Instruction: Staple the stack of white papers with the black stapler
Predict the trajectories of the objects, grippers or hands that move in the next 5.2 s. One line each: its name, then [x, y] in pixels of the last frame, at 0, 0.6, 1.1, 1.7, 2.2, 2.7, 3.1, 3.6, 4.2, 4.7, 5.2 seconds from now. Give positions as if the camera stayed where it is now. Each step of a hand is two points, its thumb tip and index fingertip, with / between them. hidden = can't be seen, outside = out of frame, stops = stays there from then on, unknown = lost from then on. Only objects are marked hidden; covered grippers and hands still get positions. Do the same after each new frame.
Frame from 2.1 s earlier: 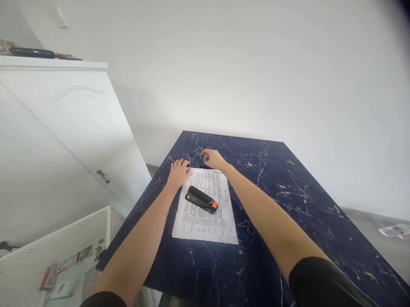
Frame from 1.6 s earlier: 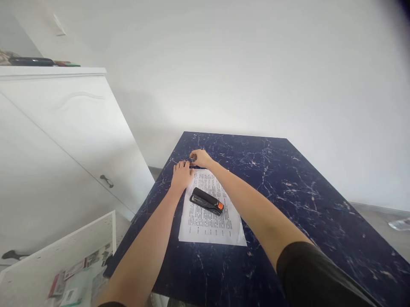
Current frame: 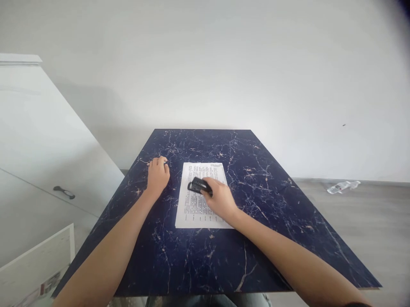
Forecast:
black stapler with orange button: [201, 187] [250, 180] [243, 187] [243, 187] [240, 187] [239, 190] [238, 192] [237, 193] [238, 192] [239, 188] [239, 188]
stack of white printed papers: [204, 195] [205, 192] [204, 191] [206, 198] [200, 192] [197, 193] [196, 192] [196, 195] [200, 196] [202, 196] [204, 198]
left hand: [164, 164]/[167, 160] [230, 224]/[226, 198] [228, 218]/[227, 196] [234, 235]/[230, 212] [224, 217]/[223, 208] [227, 220]/[222, 203] [223, 212]/[222, 203] [228, 224]/[232, 205] [230, 228]/[237, 214] [230, 231]/[238, 220] [229, 233]/[239, 224]
right hand: [204, 189]/[201, 180] [252, 184]/[246, 178] [247, 188]/[237, 182] [246, 188]/[237, 182] [244, 189]/[235, 182] [243, 192]/[232, 185] [243, 193]/[231, 188] [241, 195]/[229, 190] [240, 194]/[228, 190] [241, 191]/[230, 184] [241, 191]/[230, 185]

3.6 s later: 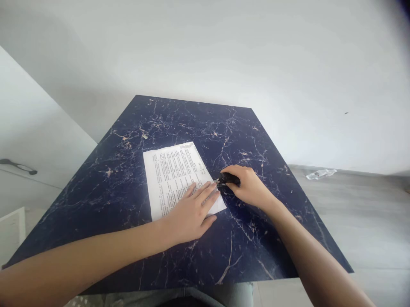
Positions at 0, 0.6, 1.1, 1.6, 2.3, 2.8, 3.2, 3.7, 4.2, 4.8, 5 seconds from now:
stack of white printed papers: [180, 181] [185, 183] [188, 183] stops
left hand: [215, 216]/[222, 194] [217, 220]/[227, 205] [217, 224]/[227, 211] [215, 226]/[227, 215] stops
right hand: [233, 183]/[220, 176] [232, 182]/[219, 176] [233, 179]/[222, 170] [234, 178]/[222, 171] [231, 169]/[219, 167] [230, 171]/[217, 170] [230, 171]/[217, 170] [230, 170]/[217, 170] [229, 172]/[216, 171] [229, 176]/[214, 173] [230, 177]/[214, 173]

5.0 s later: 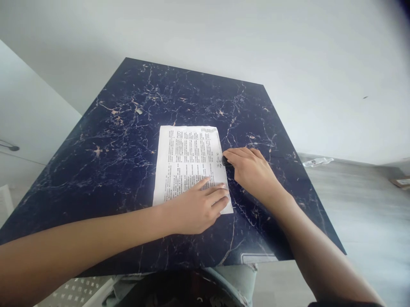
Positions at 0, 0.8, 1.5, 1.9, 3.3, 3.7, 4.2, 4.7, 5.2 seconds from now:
black stapler with orange button: [229, 160] [241, 158] [251, 150] [252, 139] [209, 155] stops
stack of white printed papers: [192, 167] [192, 167] [198, 166] [201, 168] [203, 175] stops
left hand: [221, 213]/[230, 202] [222, 213]/[232, 202] [222, 213]/[229, 204] [217, 214]/[228, 207] [160, 128]/[170, 132] [163, 129]/[174, 132] [162, 130]/[174, 132] [164, 130]/[174, 132] [163, 127]/[173, 127]
right hand: [238, 162]/[219, 157] [242, 160]/[233, 151] [254, 158]/[253, 148] [252, 148]/[255, 145] [224, 164]/[221, 146] [233, 157]/[231, 166] [231, 156]/[237, 167] [228, 158]/[229, 156] [214, 163]/[218, 156]

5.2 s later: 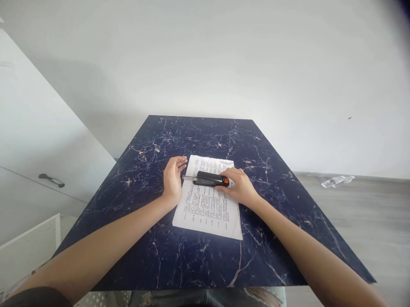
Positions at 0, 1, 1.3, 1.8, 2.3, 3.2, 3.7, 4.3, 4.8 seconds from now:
black stapler with orange button: [211, 180] [203, 185] [223, 166] [212, 172] [209, 175] stops
strip of silver staples: hidden hidden [183, 173] [205, 191] [211, 193] [209, 188] [254, 159] [249, 162] [251, 163]
left hand: [177, 161]/[184, 160] [181, 160]/[192, 163] [183, 162]/[184, 169] [207, 192]/[211, 193] [216, 197]/[226, 195] [216, 196]/[222, 189] [169, 153]/[187, 157] [154, 156]/[162, 151] [156, 150]/[160, 151]
right hand: [217, 185]/[220, 179] [218, 196]/[203, 199] [229, 175]/[230, 168] [216, 178]/[220, 176] [217, 182]/[216, 179] [210, 198]/[206, 193] [253, 158]/[257, 154] [254, 161]/[253, 162] [264, 154]/[257, 158]

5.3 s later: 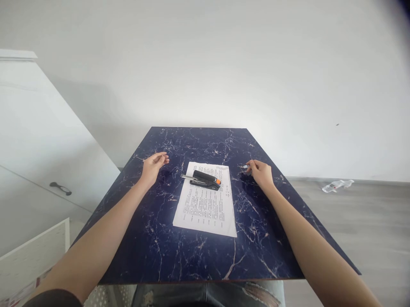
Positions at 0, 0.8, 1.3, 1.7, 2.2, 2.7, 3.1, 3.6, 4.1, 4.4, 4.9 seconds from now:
strip of silver staples: [167, 156] [188, 174] [187, 175] [187, 176] [188, 177] hidden hidden hidden hidden hidden hidden
left hand: [166, 157]/[166, 153] [190, 178]/[193, 173] [189, 179]/[192, 174] [190, 179]/[191, 174] [190, 179]/[190, 178] [180, 163]/[181, 164] [181, 165]/[182, 162] [189, 178]/[191, 174] [189, 179]/[191, 177] [189, 179]/[190, 178] [186, 174]/[186, 173]
right hand: [250, 161]/[246, 166] [224, 178]/[225, 185] [223, 180]/[226, 187] [223, 180]/[226, 188] [224, 180]/[226, 188] [224, 180]/[227, 188] [225, 179]/[226, 187] [225, 180]/[224, 186] [224, 180]/[224, 186] [224, 180]/[223, 186] [218, 187]/[217, 176]

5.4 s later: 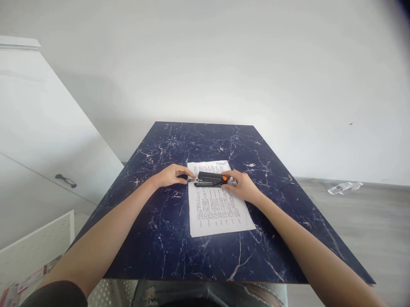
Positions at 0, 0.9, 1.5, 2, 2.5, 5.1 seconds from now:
black stapler with orange button: [211, 180] [206, 180] [244, 192] [266, 194] [269, 195] [269, 195]
stack of white printed papers: [215, 197] [215, 197] [252, 211] [272, 213] stops
left hand: [189, 183]/[195, 177] [202, 185]/[203, 171] [199, 172]/[199, 174] [200, 178]/[199, 181] [194, 166]/[182, 175] [187, 166]/[176, 174]
right hand: [224, 185]/[221, 175] [218, 189]/[213, 179] [258, 203]/[254, 194] [281, 204]/[275, 195] [210, 186]/[209, 184] [198, 213]/[194, 214]

